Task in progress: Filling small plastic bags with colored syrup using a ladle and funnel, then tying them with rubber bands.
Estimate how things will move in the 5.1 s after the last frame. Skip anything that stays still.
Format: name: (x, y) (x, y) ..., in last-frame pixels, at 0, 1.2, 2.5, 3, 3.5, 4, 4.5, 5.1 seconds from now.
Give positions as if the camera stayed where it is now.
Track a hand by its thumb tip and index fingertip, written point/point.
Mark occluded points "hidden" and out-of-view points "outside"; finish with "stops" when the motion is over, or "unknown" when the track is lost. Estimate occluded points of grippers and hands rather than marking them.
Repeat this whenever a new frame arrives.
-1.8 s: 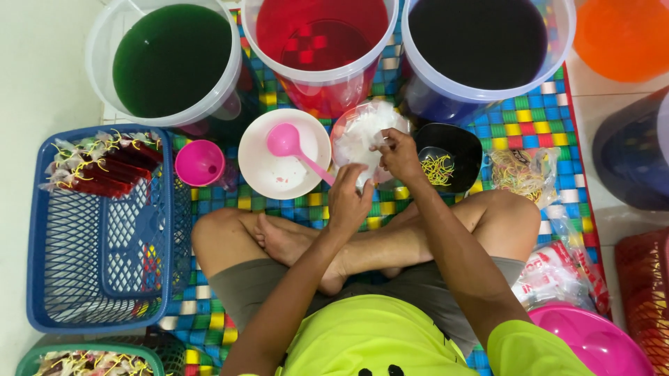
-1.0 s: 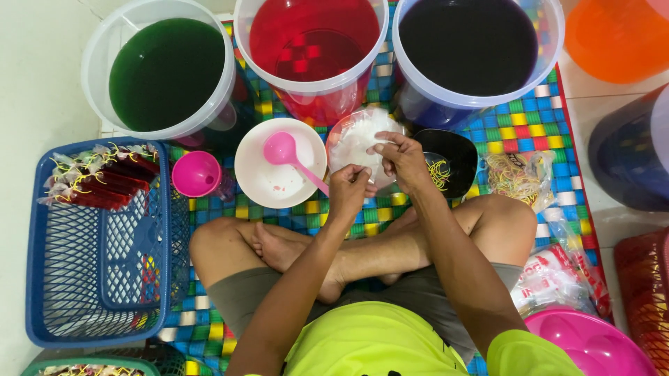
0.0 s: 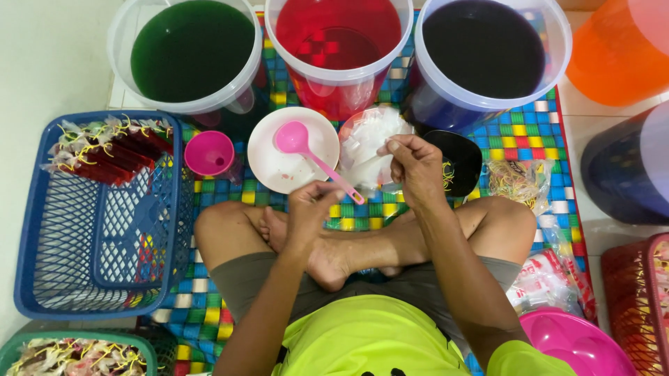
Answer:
small clear plastic bag: (362, 171) (348, 215) (329, 223) (317, 209) (323, 221) (331, 221) (325, 224) (309, 218)
left hand: (341, 195)/(339, 190) (337, 183)/(328, 170) (322, 190)/(316, 188) (322, 187)/(316, 182) (322, 191)/(318, 185) (322, 198)/(321, 189) (319, 197)/(320, 193) (312, 197)/(311, 192)
right hand: (393, 143)/(390, 141) (339, 192)/(339, 190) (346, 191)/(345, 181) (332, 178)/(331, 158) (319, 193)/(312, 186) (317, 193)/(315, 187) (322, 193)/(322, 192) (341, 177)/(340, 170)

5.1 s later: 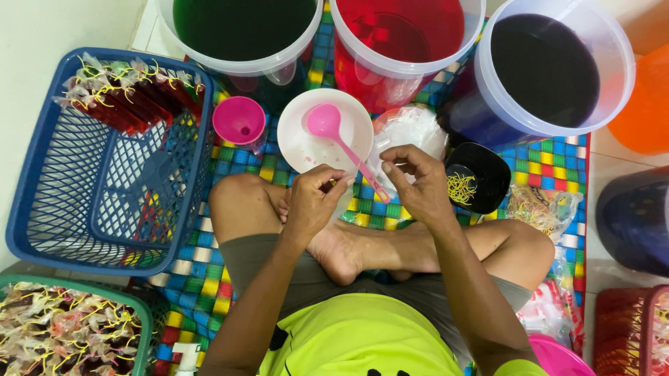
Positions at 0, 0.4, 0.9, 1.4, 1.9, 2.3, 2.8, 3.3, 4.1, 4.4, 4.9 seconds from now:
small clear plastic bag: (343, 201) (339, 199) (334, 199) (326, 194) (315, 189) (239, 174) (223, 171) (258, 165) (290, 166) stops
pink plastic funnel: (239, 120) (239, 120) (239, 120) (239, 120) (239, 120) (239, 120) (239, 120) (301, 80) (339, 98) (337, 102) (336, 104)
left hand: (349, 180)/(350, 175) (343, 179)/(342, 174) (325, 172)/(324, 170) (323, 169)/(322, 167) (308, 164)/(308, 163) (225, 158)/(226, 160) (219, 153)/(215, 155) (262, 147)/(257, 147) (294, 143)/(290, 145) stops
right hand: (384, 165)/(385, 158) (401, 153)/(402, 149) (383, 156)/(385, 152) (367, 161)/(369, 158) (356, 127)/(362, 122) (280, 131)/(274, 111) (249, 143)/(250, 138) (318, 120)/(319, 108) (352, 142)/(355, 131) (349, 144)/(351, 133) (348, 145)/(350, 134)

